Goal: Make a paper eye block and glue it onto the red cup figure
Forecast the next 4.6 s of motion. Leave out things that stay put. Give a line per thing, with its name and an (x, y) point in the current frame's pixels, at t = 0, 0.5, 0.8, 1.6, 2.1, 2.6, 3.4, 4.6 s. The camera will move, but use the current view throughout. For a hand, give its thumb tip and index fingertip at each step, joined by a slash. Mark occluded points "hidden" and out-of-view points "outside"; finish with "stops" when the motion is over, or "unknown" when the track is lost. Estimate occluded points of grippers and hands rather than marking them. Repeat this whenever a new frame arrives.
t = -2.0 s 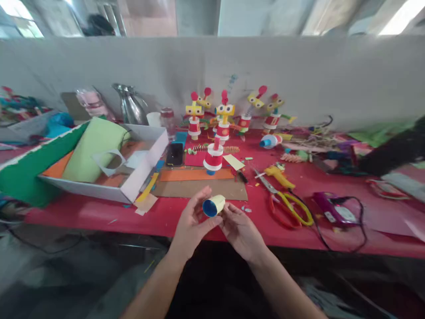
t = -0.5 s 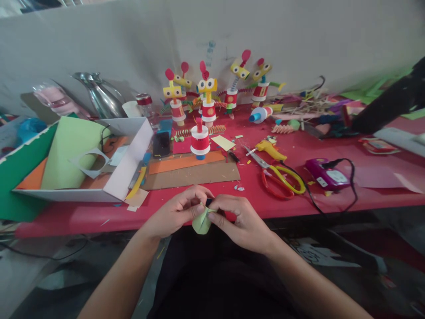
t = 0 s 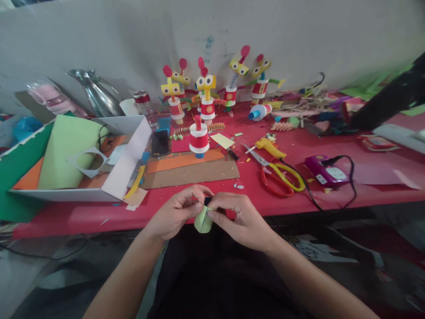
light green paper tube with blue inside: (203, 221) (205, 219) (205, 221) (205, 220) (203, 219) (209, 187) (207, 181) (209, 182)
left hand: (204, 204)/(201, 207) (204, 203)/(202, 207) (204, 202)/(201, 204) (204, 199)/(200, 202) (203, 198)/(199, 203) (184, 180)/(186, 179) (206, 187)/(204, 187) (204, 182)/(204, 185)
right hand: (209, 212)/(207, 222) (210, 208)/(209, 221) (209, 206)/(208, 219) (209, 206)/(207, 218) (207, 204)/(205, 216) (219, 180)/(216, 187) (211, 181)/(208, 177) (223, 181)/(218, 183)

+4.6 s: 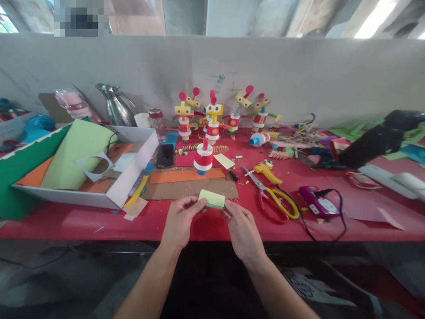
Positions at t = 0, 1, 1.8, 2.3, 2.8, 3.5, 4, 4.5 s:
light green paper tube with blue inside: (212, 199) (220, 228) (216, 236) (217, 241) (212, 208) (210, 208) (211, 211) (209, 234)
left hand: (207, 199)/(207, 202) (209, 216)/(211, 230) (209, 219)/(203, 234) (211, 224)/(210, 237) (205, 214)/(208, 214) (204, 211)/(205, 213) (201, 209)/(201, 213) (215, 219)/(217, 216)
right hand: (226, 201)/(220, 202) (216, 210)/(212, 211) (216, 217)/(216, 217) (213, 221)/(217, 218) (221, 213)/(219, 218) (219, 210)/(217, 217) (220, 213)/(218, 220) (215, 223)/(213, 232)

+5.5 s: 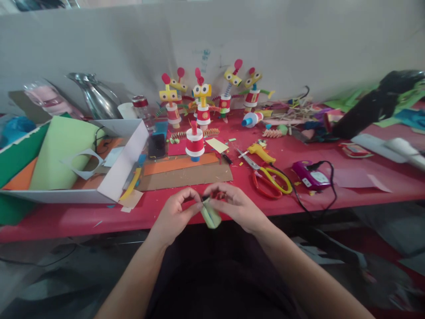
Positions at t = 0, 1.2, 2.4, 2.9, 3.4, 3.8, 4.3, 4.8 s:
light green paper tube with blue inside: (211, 214) (204, 188) (190, 191) (183, 182) (177, 181) (186, 183) (181, 178) (179, 177)
left hand: (205, 202)/(200, 204) (177, 187)/(184, 185) (183, 193)/(183, 180) (174, 185)/(181, 178) (175, 187)/(178, 181) (187, 191)/(182, 178) (174, 178)/(171, 173) (172, 178)/(172, 172)
right hand: (209, 199)/(207, 197) (212, 190)/(206, 188) (212, 195)/(213, 188) (213, 192)/(210, 192) (210, 194)/(208, 195) (195, 193)/(192, 179) (195, 173)/(189, 168) (193, 177)/(189, 171)

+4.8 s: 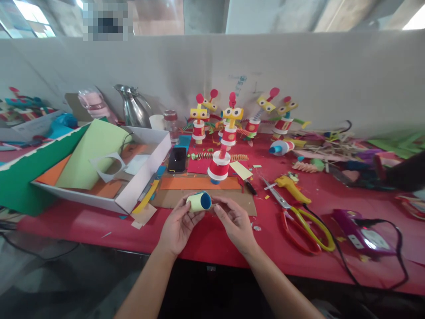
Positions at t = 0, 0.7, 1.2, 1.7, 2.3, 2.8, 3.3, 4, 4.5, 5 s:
light green paper tube with blue inside: (199, 202) (206, 205) (209, 206) (209, 212) (205, 207) stops
yellow hot glue gun: (292, 188) (292, 188) (292, 188) (292, 188) (292, 188) (292, 179) (256, 215) (241, 215) (242, 216) (247, 214)
left hand: (191, 201)/(193, 194) (199, 203)/(201, 200) (205, 210)/(201, 201) (209, 214)/(210, 204) (202, 206)/(200, 198) (204, 207)/(201, 197) (205, 208)/(200, 199) stops
right hand: (215, 207)/(211, 198) (220, 205)/(214, 197) (227, 203)/(224, 197) (220, 207)/(216, 206) (260, 188)/(256, 179) (295, 188)/(294, 183) (246, 223)/(245, 231) (233, 224)/(235, 230) (235, 224)/(235, 223) (238, 222)/(237, 217)

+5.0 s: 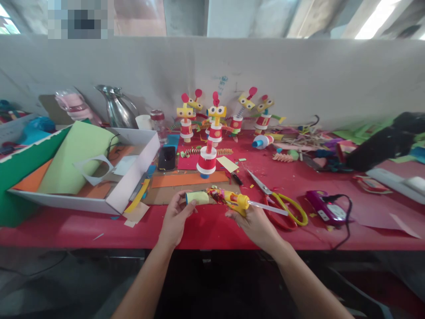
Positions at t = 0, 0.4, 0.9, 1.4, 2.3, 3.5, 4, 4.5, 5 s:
yellow hot glue gun: (232, 200) (234, 200) (268, 181) (281, 185) stops
left hand: (195, 201)/(190, 194) (195, 200)/(190, 194) (194, 201)/(190, 194) (182, 197)/(180, 193) (189, 200)/(186, 194) (192, 202)/(192, 198) (196, 201)/(195, 199) stops
right hand: (226, 209)/(225, 205) (227, 208)/(227, 207) (263, 186)/(265, 184) (246, 181)/(240, 180) (208, 196)/(206, 198) (206, 195)/(205, 197) (202, 199)/(201, 201) stops

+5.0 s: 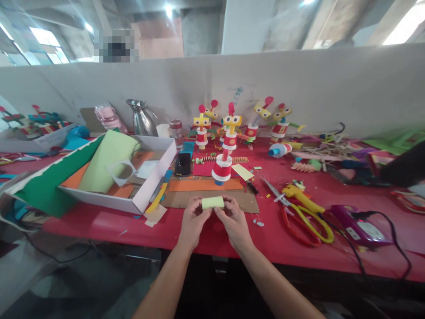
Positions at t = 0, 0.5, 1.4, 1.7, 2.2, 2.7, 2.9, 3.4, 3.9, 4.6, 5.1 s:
light green paper tube with blue inside: (212, 203) (213, 205) (214, 205) (214, 204) (214, 204) (212, 204) (214, 204) (222, 205) (218, 202) (223, 202) (232, 222)
left hand: (211, 208)/(212, 205) (212, 210)/(212, 208) (213, 209)/(214, 207) (213, 208)/(213, 206) (212, 208)/(212, 206) (210, 207)/(212, 208) (211, 207)/(212, 208) (209, 204)/(213, 207) (212, 205)/(211, 206) (218, 207)/(217, 205) (223, 215)/(225, 221)
right hand: (216, 207)/(214, 206) (215, 209)/(213, 206) (217, 209)/(215, 209) (218, 208)/(216, 208) (222, 209)/(218, 209) (246, 204)/(241, 212) (236, 206)/(233, 206) (228, 207)/(226, 210) (242, 205)/(239, 204) (228, 208)/(228, 210) (235, 210)/(227, 206)

